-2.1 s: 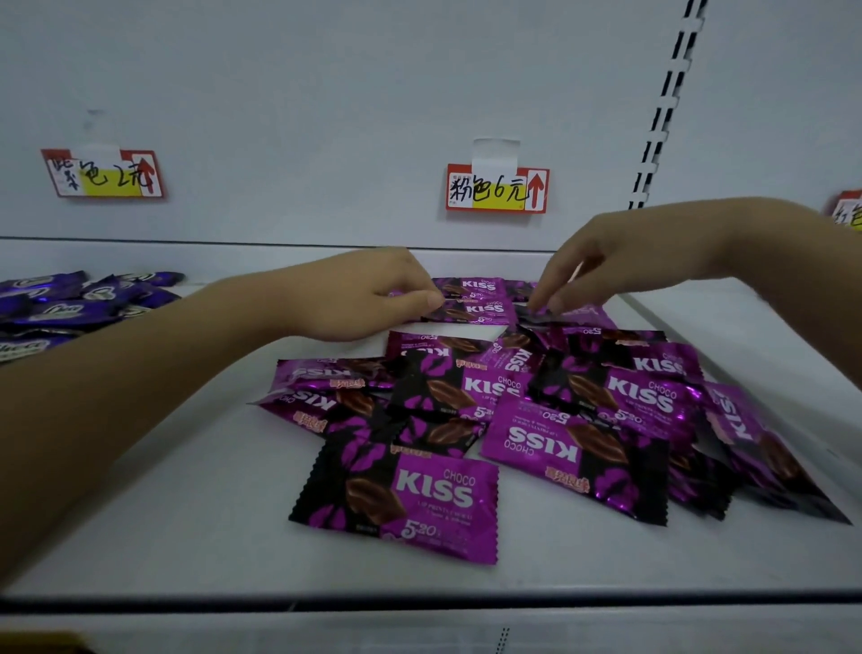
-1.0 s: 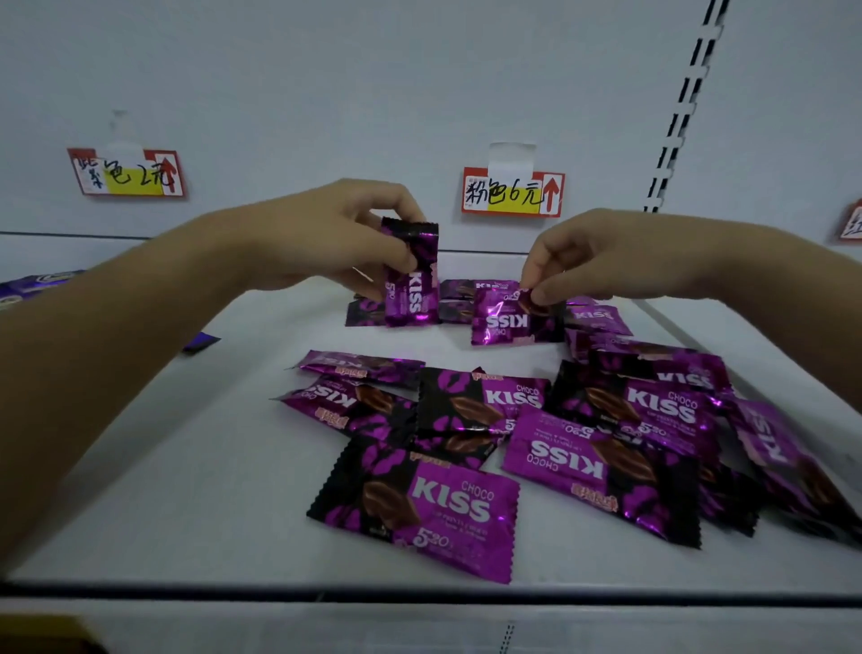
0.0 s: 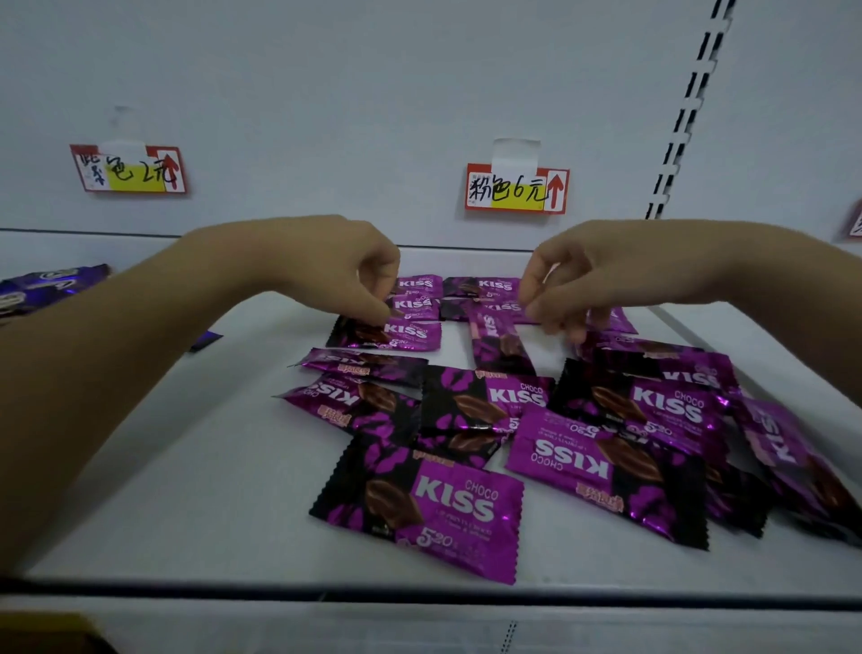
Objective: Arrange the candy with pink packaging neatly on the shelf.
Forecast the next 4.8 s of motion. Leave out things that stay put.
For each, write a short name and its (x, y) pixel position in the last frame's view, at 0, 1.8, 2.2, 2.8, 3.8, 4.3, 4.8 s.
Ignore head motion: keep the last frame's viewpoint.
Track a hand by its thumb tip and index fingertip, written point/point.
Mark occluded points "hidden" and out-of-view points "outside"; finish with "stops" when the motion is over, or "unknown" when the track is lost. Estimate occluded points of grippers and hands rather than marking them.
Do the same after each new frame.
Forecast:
pink KISS candy packet: (486, 402) hidden hidden (487, 410) (502, 344) (495, 368) hidden
pink KISS candy packet: (353, 406) (353, 406) (353, 406) (353, 406) (353, 406) (353, 406) (332, 398)
pink KISS candy packet: (471, 442) (471, 442) (471, 442) (471, 442) (471, 442) (471, 442) (497, 358)
pink KISS candy packet: (603, 321) (605, 327) (594, 308) (616, 336) stops
right hand: (526, 317)/(521, 312) (621, 344)/(559, 334) (614, 310)/(620, 308) (690, 387)/(650, 368) (518, 337)/(502, 332) (466, 384)/(430, 366) (493, 348)/(486, 331)

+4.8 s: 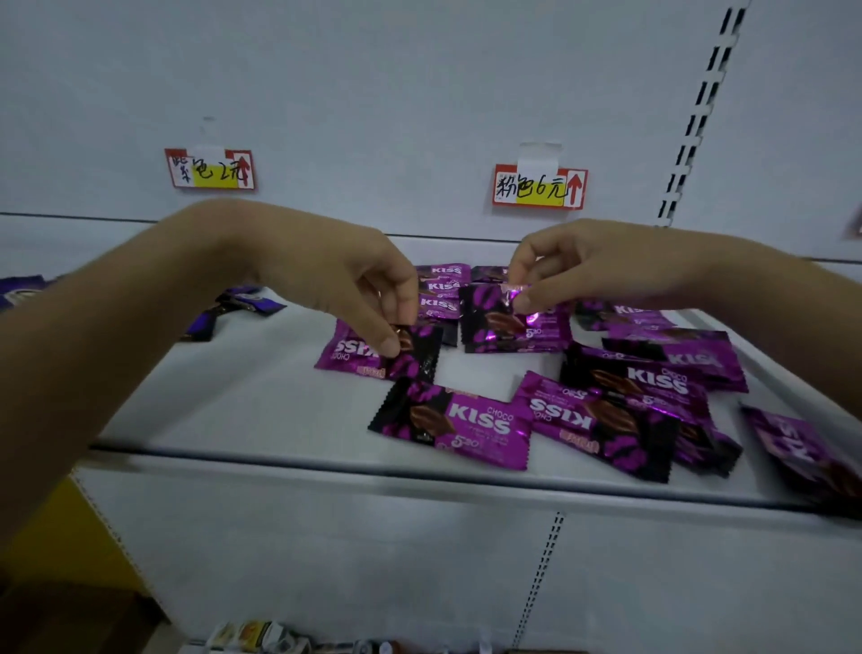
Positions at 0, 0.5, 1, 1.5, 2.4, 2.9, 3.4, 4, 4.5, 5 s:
pink KISS candy packet: (451, 422) (451, 422) (451, 422) (451, 422) (388, 397) (392, 395) (396, 393) (410, 398) (421, 403) (421, 403)
pink KISS candy packet: (594, 425) (594, 425) (594, 425) (594, 425) (570, 399) (545, 395) (532, 393) (535, 404) stops
pink KISS candy packet: (380, 351) (402, 339) (394, 352) (397, 354) (408, 365) hidden hidden hidden hidden hidden
pink KISS candy packet: (515, 320) (518, 317) (514, 344) (515, 352) (499, 349) stops
pink KISS candy packet: (663, 334) (663, 334) (663, 334) (663, 334) (663, 334) (663, 334) (663, 334) (663, 334) (663, 334) (633, 325)
pink KISS candy packet: (680, 360) (680, 360) (680, 360) (680, 360) (680, 360) hidden hidden (660, 342) (699, 341) (741, 282)
left hand: (392, 360)/(401, 340) (420, 340)/(425, 321) (422, 354)/(423, 340) (457, 371)/(452, 352) (392, 411)/(406, 388) (387, 409)/(432, 376) (429, 408)/(450, 390) (586, 418)/(603, 374) (629, 383)/(630, 342) (605, 310)/(619, 304)
right hand: (512, 317)/(507, 305) (507, 316)/(501, 310) (510, 339)/(499, 338) (512, 337)/(510, 328) (528, 381)/(486, 359) (585, 411)/(525, 392) (499, 427)/(505, 398) (644, 361)/(626, 333) (689, 352)/(669, 318) (733, 283)/(728, 257)

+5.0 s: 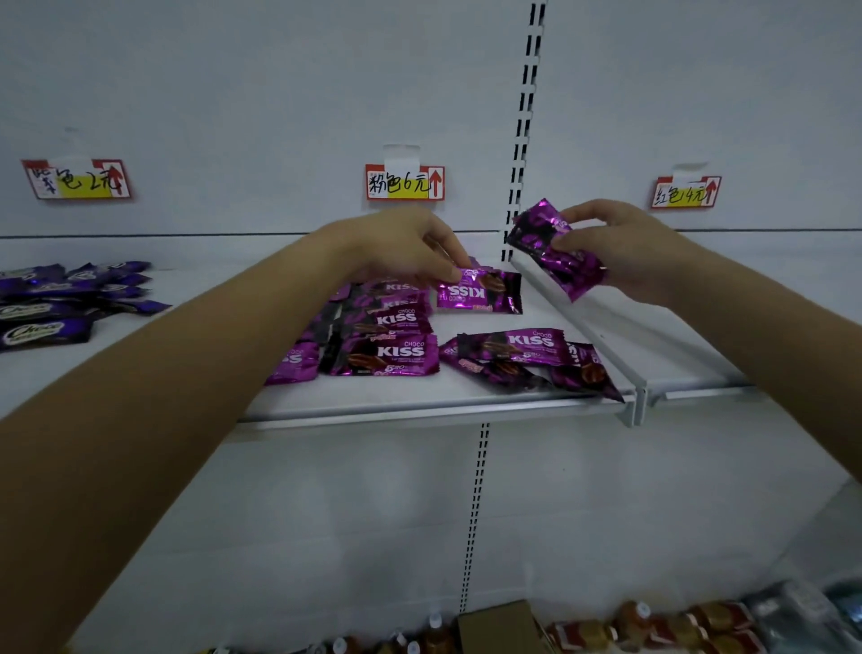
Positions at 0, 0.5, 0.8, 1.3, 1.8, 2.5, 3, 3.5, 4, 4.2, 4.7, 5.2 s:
pink KISS candy packet: (480, 290) (477, 238) (475, 221) (466, 245) (475, 301) stops
pink KISS candy packet: (558, 249) (536, 218) (522, 224) (508, 249) (513, 263) (520, 253) (503, 235) (513, 244) (508, 262) (509, 269) (504, 263) (489, 261)
pink KISS candy packet: hidden hidden hidden hidden hidden hidden (490, 280) (476, 271) (482, 306) (482, 317) stops
left hand: (458, 281)/(469, 275) (452, 255)/(458, 247) (459, 250)/(464, 245) (452, 234)/(452, 203) (461, 300)/(462, 294) (471, 299)/(465, 297) (466, 279)/(467, 237) (456, 265)/(472, 248) (465, 293)/(460, 287) (462, 314)/(454, 307) (472, 311)/(469, 303) (461, 263)/(470, 233)
right hand: (551, 250)/(549, 231) (534, 217)/(519, 211) (513, 225)/(497, 211) (501, 247)/(498, 225) (507, 261)/(504, 242) (513, 251)/(510, 237) (508, 239)/(497, 230) (513, 245)/(505, 232) (506, 264)/(494, 254) (508, 265)/(496, 254) (506, 263)/(492, 252) (502, 251)/(494, 243)

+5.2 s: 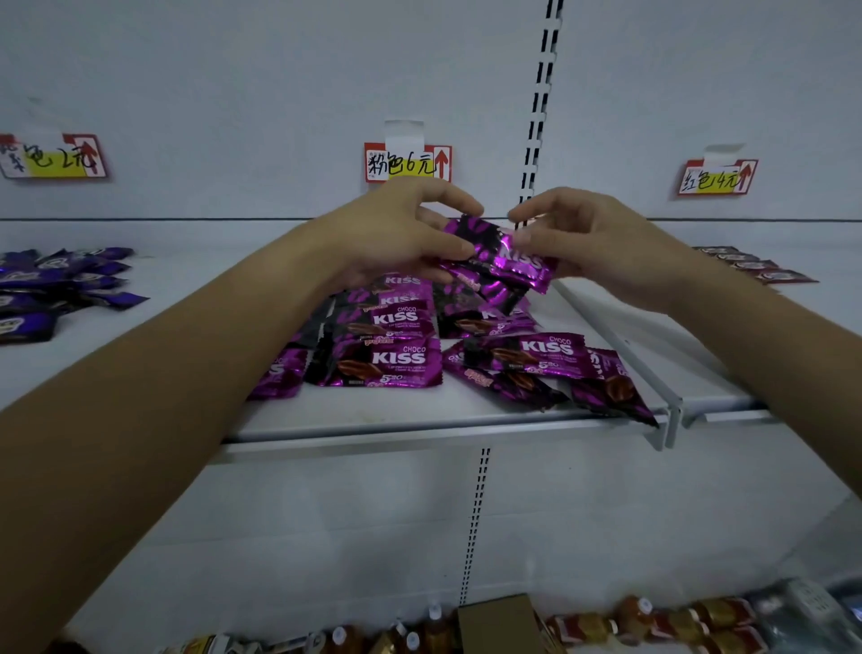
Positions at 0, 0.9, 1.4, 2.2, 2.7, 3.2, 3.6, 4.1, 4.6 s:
pink KISS candy packet: (527, 355) (558, 222) (518, 248) (517, 250) (535, 239) stops
pink KISS candy packet: (613, 384) (613, 384) (613, 384) (613, 384) (616, 395) (541, 252) (542, 262) hidden hidden
pink KISS candy packet: (506, 379) (506, 379) (506, 379) (506, 379) (506, 379) (506, 379) (506, 379) (508, 378) (535, 276)
pink KISS candy packet: (501, 253) (441, 197) (449, 221) (450, 223) (461, 219) (450, 223) stops
pink KISS candy packet: (485, 283) (435, 227) (439, 250) (439, 250) (447, 248) (440, 252) stops
left hand: (469, 255)/(480, 221) (415, 206)/(428, 190) (424, 226)/(437, 212) (423, 225)/(438, 214) (433, 221)/(446, 210) (423, 230)/(437, 216) (426, 228)/(439, 216) (416, 226)/(431, 214) (421, 233)/(433, 221)
right hand: (516, 243)/(507, 233) (576, 220)/(562, 217) (524, 238)/(525, 238) (530, 237)/(532, 228) (646, 417)/(585, 392) (551, 249)/(556, 249) (538, 255)/(544, 254) (474, 364)/(495, 351) (522, 272)/(508, 270)

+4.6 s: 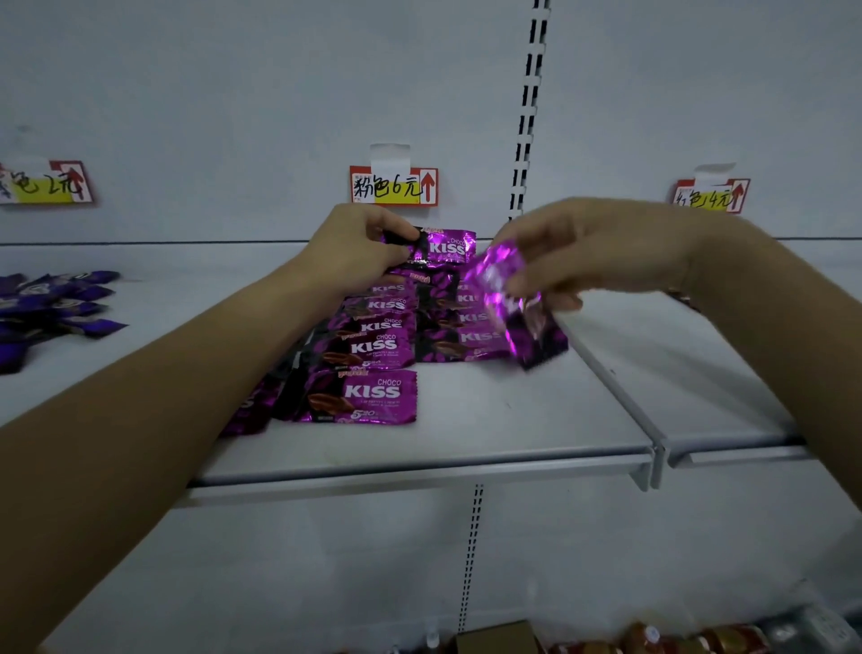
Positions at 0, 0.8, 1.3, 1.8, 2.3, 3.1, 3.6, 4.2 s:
pink KISS candy packet: (515, 305) (543, 300) stops
pink KISS candy packet: (431, 248) (446, 252) (555, 293) (554, 301) (583, 296) (550, 310) stops
pink KISS candy packet: (423, 275) (440, 279) (454, 261) (457, 260) (458, 261) (463, 265) (544, 267) (566, 332)
left hand: (406, 256)/(418, 244) (422, 265)/(433, 235) (442, 259)/(446, 238) (444, 259)/(446, 237) (447, 261)/(448, 240) (457, 271)/(455, 254) (465, 274)/(463, 266) (487, 344)/(487, 330)
right hand: (502, 300)/(488, 297) (508, 248)/(506, 248) (567, 288)/(558, 284) (568, 297)/(564, 289) (582, 271)/(561, 256) (541, 272)/(522, 263) (556, 259)/(541, 256) (552, 337)/(528, 331)

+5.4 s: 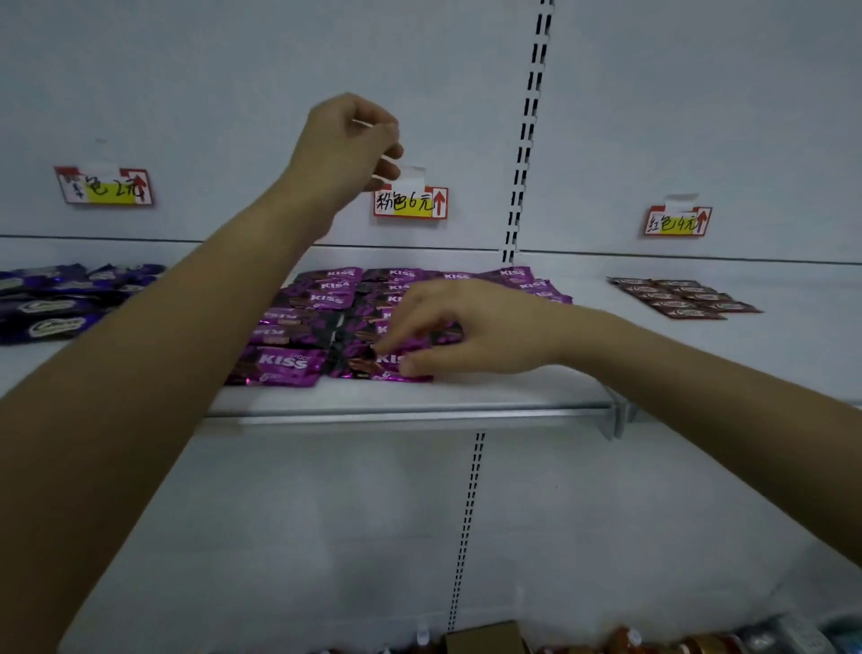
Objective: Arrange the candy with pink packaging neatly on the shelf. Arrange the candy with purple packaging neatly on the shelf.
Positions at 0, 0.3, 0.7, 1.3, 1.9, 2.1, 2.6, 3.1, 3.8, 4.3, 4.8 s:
purple Choco candy packet: hidden hidden hidden hidden hidden hidden (34, 274) (50, 278) (31, 264) (11, 257) (41, 275)
purple Choco candy packet: hidden hidden hidden hidden hidden hidden (101, 273) (119, 278) (103, 275) (115, 258) (113, 237)
left hand: (389, 136)/(395, 132) (319, 327)/(332, 320) (318, 327)/(320, 328) (469, 312)/(477, 315) (356, 227)/(368, 209) (185, 223)/(203, 209) outside (63, 279)/(80, 276) (54, 275)/(54, 255) (49, 270)/(31, 261) (53, 271)/(58, 270)
right hand: (397, 366)/(376, 353) (414, 371)/(387, 367) (475, 289)/(449, 289) (539, 300)/(529, 302) (454, 266)/(436, 234) (341, 270)/(320, 242) (165, 270)/(179, 261) (126, 271)/(136, 276) (132, 272)/(121, 278) (148, 254)/(138, 259) (133, 252)/(137, 249)

